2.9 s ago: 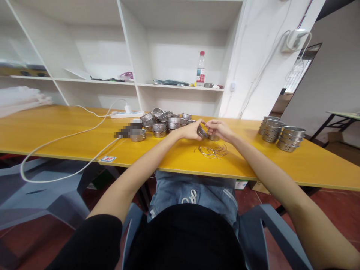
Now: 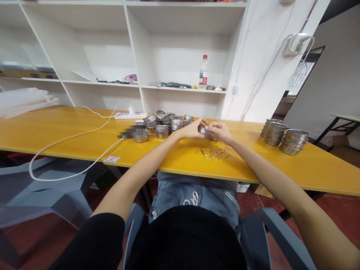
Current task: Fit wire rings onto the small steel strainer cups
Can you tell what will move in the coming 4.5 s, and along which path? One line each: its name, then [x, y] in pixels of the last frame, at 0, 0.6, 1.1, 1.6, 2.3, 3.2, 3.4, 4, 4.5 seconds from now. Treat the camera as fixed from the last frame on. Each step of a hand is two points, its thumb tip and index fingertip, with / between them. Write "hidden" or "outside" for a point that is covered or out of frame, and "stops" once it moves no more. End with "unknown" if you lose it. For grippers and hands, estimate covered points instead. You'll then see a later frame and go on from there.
small steel strainer cup: [202, 130] [204, 129] [204, 130] [199, 123] hidden [162, 123] stops
small steel strainer cup: [215, 138] [215, 138] [215, 138] [215, 138] [215, 138] [215, 138] [215, 138] [209, 135] [207, 132]
left hand: [205, 138]/[207, 125] [207, 138]/[208, 123] [208, 138]/[209, 123] [203, 129]/[200, 117] [171, 115]/[163, 109] [200, 118]/[201, 116] [205, 135]/[213, 129] [211, 138]/[204, 136] [208, 138]/[205, 129]
right hand: [204, 128]/[208, 130] [203, 127]/[206, 132] [203, 126]/[205, 132] [212, 119]/[212, 123] [212, 129]/[211, 129] [218, 142]/[216, 143] [220, 143]/[217, 145] [219, 146]/[218, 146] [225, 133]/[223, 132]

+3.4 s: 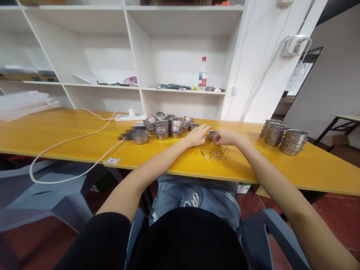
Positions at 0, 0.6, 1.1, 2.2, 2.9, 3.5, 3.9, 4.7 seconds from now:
thin wire ring: hidden hidden [222, 130] [213, 129] stops
left hand: [205, 136]/[213, 130] [210, 139]/[204, 137] [208, 139]/[204, 130] [209, 142]/[209, 131] stops
right hand: [219, 144]/[217, 146] [219, 147]/[218, 147] [225, 134]/[222, 133] [211, 130]/[214, 128] [211, 132]/[215, 130] [212, 131]/[216, 130] stops

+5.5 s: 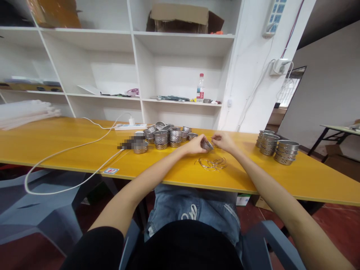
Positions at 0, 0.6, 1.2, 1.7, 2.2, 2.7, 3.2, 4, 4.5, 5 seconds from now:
right hand: [212, 141]/[212, 141] [211, 142]/[214, 143] [211, 142]/[212, 145] [210, 142]/[210, 145] [211, 142]/[209, 143] [210, 144]/[208, 146] [205, 143]/[211, 150] [207, 142]/[212, 150] [208, 142]/[212, 149] [204, 147]/[211, 151]

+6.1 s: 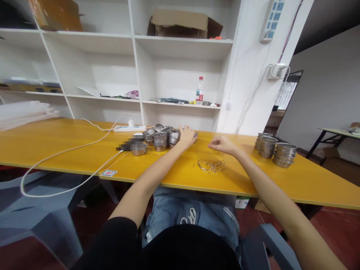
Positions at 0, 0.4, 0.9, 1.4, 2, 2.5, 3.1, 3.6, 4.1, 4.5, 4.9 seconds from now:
small steel strainer cup: [219, 145] [219, 145] [219, 145] [219, 145] [219, 145] [219, 145] [213, 149] [209, 146] stops
thin wire ring: hidden hidden [206, 159] [210, 144] [211, 141] [215, 140] [211, 141] stops
left hand: [197, 137]/[192, 133] [201, 135]/[201, 135] [202, 137]/[202, 137] [207, 140]/[207, 141] [210, 141]/[211, 144] [210, 141]/[209, 143] [218, 157]/[212, 142] [214, 153]/[209, 139] stops
right hand: [208, 146]/[211, 149] [204, 162]/[206, 161] [206, 161]/[205, 161] [215, 149]/[214, 148] [214, 140]/[212, 142] [219, 141]/[217, 143] [210, 141]/[210, 139] [215, 138]/[211, 136] [215, 139]/[209, 138] stops

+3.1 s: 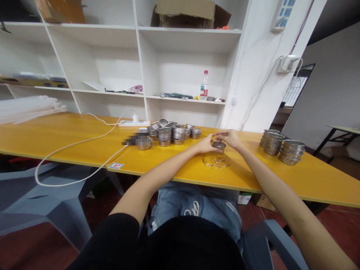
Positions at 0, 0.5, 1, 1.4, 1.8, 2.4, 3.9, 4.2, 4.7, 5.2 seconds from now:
left hand: [223, 153]/[217, 138] [219, 149]/[214, 136] [218, 148]/[216, 136] [218, 149]/[215, 137] [218, 148]/[215, 137] [218, 148]/[215, 137] [218, 147]/[212, 140] [217, 147]/[212, 140] [217, 148]/[212, 140] [219, 150]/[214, 138]
right hand: [215, 137]/[215, 136] [220, 135]/[216, 132] [220, 135]/[214, 134] [221, 137]/[214, 136] [222, 137]/[214, 137] [222, 137]/[214, 136] [217, 142]/[212, 141] [218, 142]/[211, 140] [217, 140]/[212, 140] [214, 140]/[213, 141]

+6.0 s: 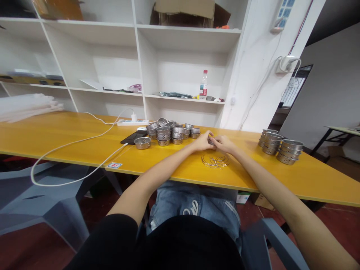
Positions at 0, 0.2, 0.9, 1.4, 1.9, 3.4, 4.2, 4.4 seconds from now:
small steel strainer cup: [212, 140] [212, 141] [189, 136] [190, 139] stops
stack of steel strainer cups: [272, 143] [272, 143] [272, 143] [273, 145] [250, 142] [217, 128] [225, 141] [225, 142]
left hand: [216, 149]/[213, 137] [215, 148]/[212, 136] [197, 141]/[197, 135] [208, 142]/[207, 138] [209, 142]/[208, 138] [218, 143]/[210, 131] [214, 138]/[210, 132] [214, 140]/[210, 135]
right hand: [209, 138]/[216, 147] [209, 139]/[217, 146] [221, 138]/[222, 139] [258, 138]/[263, 135] [246, 137]/[243, 131] [220, 133]/[212, 132] [224, 140]/[223, 139] [224, 140]/[223, 138]

